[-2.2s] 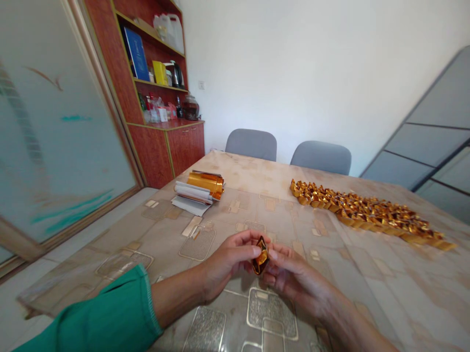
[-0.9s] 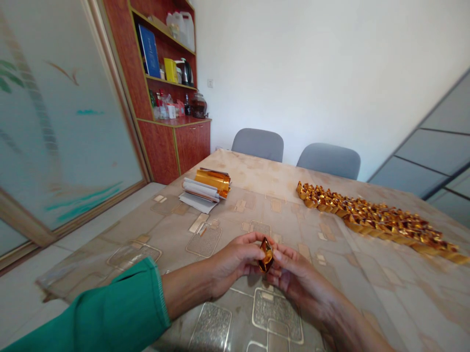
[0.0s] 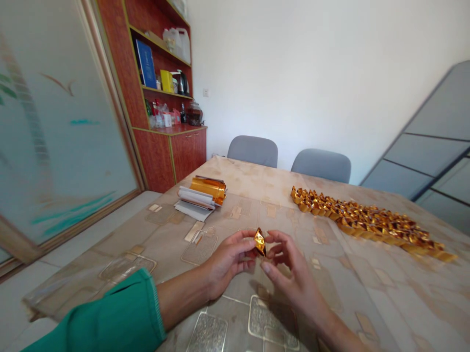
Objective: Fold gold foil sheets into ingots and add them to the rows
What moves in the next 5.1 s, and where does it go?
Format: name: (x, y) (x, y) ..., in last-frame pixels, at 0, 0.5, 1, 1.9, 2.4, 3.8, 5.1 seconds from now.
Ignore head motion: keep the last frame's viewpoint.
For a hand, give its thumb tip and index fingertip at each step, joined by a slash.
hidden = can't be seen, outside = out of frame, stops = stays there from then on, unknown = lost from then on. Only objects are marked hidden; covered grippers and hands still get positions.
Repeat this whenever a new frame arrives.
folded gold foil ingot: (260, 242) (264, 245) (336, 226) (334, 220) stops
gold foil sheet with white back: hidden hidden hidden hidden (196, 199) (289, 244) (272, 256)
left hand: (259, 243)/(258, 237) (261, 244)/(257, 240) (259, 257)/(262, 246) (216, 201)/(227, 196) (193, 193)/(196, 199) (263, 253)/(260, 212) (258, 270)/(257, 268)
right hand: (261, 264)/(267, 236) (267, 259)/(261, 254) (338, 231)/(335, 233) (314, 231)/(309, 232) (302, 238)/(296, 240) (305, 242)/(302, 243) (296, 277)/(290, 279)

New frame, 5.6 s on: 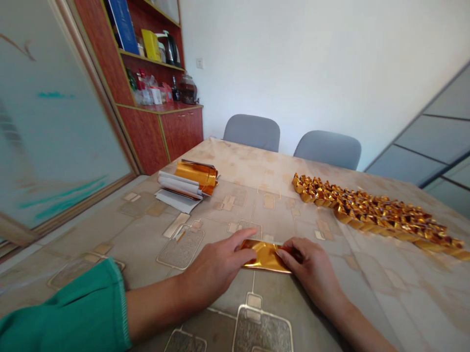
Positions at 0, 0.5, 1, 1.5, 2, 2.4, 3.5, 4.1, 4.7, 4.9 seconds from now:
gold foil sheet with white back: (266, 256) (264, 256) (264, 255) (266, 256) (267, 256) (269, 256) (263, 255) (257, 259) stops
left hand: (245, 260)/(254, 261) (243, 257)/(244, 260) (243, 254)/(246, 258) (253, 262)/(260, 258) (259, 278)/(273, 272) (257, 278)/(272, 272) (242, 269)/(243, 270) (244, 271)/(241, 272) (243, 274)/(253, 266) (243, 277)/(257, 269)
right hand: (278, 249)/(281, 259) (280, 246)/(285, 256) (280, 247)/(286, 258) (279, 246)/(286, 256) (284, 248)/(282, 241) (289, 283)/(282, 280) (283, 269)/(285, 277) (261, 246)/(264, 250) stops

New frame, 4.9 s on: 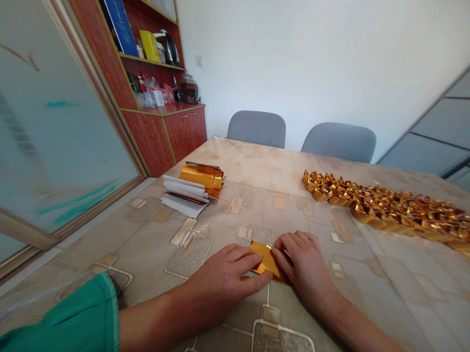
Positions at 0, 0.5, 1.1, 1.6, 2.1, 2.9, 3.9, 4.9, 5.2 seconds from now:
gold foil sheet with white back: (269, 262) (286, 261) (285, 267) (288, 267) (282, 265) (275, 256) (275, 266) (268, 264) (268, 264)
left hand: (256, 286)/(272, 278) (257, 294)/(268, 281) (248, 282)/(266, 278) (276, 300)/(284, 291) (255, 281)/(257, 282) (265, 267)/(259, 274) (259, 265)/(261, 269) (258, 254)/(259, 255) (256, 253)/(257, 256)
right hand: (274, 248)/(278, 255) (270, 288)/(265, 281) (315, 320)/(302, 292) (312, 308)/(299, 296) (301, 287)/(299, 290) (279, 280)/(285, 279) (270, 285)/(275, 286) (280, 269)/(281, 281) (279, 269)/(279, 275)

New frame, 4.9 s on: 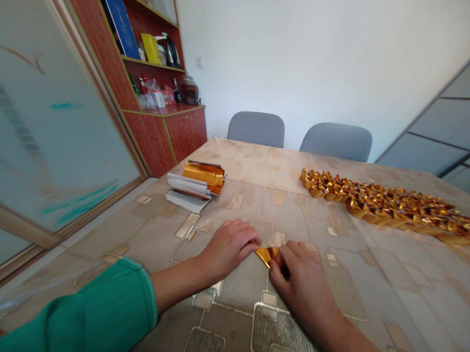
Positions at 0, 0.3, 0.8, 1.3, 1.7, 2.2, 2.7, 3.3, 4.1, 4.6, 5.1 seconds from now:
gold foil sheet with white back: (267, 255) (267, 255) (269, 254) (271, 259) (270, 256) (277, 278) (279, 282) (264, 278) (257, 258) (255, 252) (254, 252)
left hand: (258, 246)/(258, 247) (256, 246)/(257, 247) (269, 271)/(268, 267) (261, 280)/(276, 267) (261, 283)/(279, 274) (258, 268)/(266, 269) (260, 272)/(267, 266) (253, 256)/(263, 258) (248, 247)/(248, 253) (242, 260)/(242, 266) (236, 258)/(235, 259)
right hand: (278, 259)/(279, 270) (277, 260)/(277, 265) (276, 259)/(275, 261) (278, 268)/(272, 261) (277, 270)/(267, 268) (278, 263)/(272, 260) (273, 251)/(266, 238) (275, 271)/(257, 266) (270, 282)/(259, 247) (262, 269)/(264, 276) (262, 257)/(266, 266)

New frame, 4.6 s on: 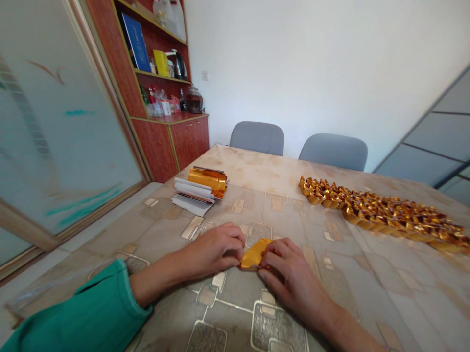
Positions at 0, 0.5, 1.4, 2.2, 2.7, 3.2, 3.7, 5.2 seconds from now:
gold foil sheet with white back: (256, 253) (254, 253) (257, 251) (258, 248) (258, 252) (257, 253) (261, 254) (265, 246)
left hand: (243, 261)/(243, 266) (237, 259)/(236, 260) (250, 263)/(247, 265) (252, 271)/(258, 268) (235, 272)/(254, 269) (247, 258)/(246, 261) (254, 255)/(266, 239) (262, 228)/(262, 239)
right hand: (261, 269)/(263, 276) (262, 259)/(265, 268) (260, 257)/(262, 263) (259, 258)/(262, 260) (263, 262)/(264, 264) (264, 256)/(263, 263) (279, 249)/(277, 251) (264, 257)/(255, 252)

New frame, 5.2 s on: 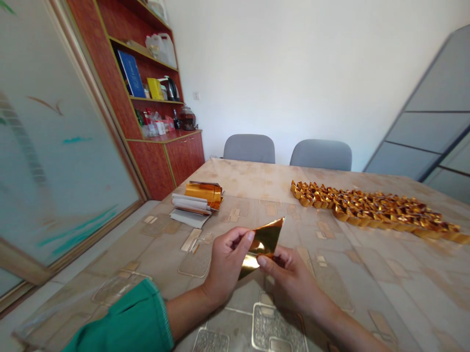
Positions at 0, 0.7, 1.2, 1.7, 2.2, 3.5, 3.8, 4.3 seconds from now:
gold foil sheet with white back: (258, 248) (273, 232) (270, 239) (260, 252) (273, 282) (262, 290) (263, 292) (261, 284)
left hand: (254, 232)/(256, 243) (266, 249)/(258, 222) (260, 237)/(268, 241) (257, 239)/(259, 243) (270, 269)/(274, 277) (246, 301)/(260, 297) (244, 304)/(259, 302) (243, 303)/(265, 295)
right hand: (257, 258)/(249, 255) (271, 245)/(270, 259) (272, 250)/(275, 263) (266, 266)/(266, 278) (272, 272)/(274, 274) (282, 300)/(265, 302) (285, 304)/(266, 304) (267, 289)/(264, 300)

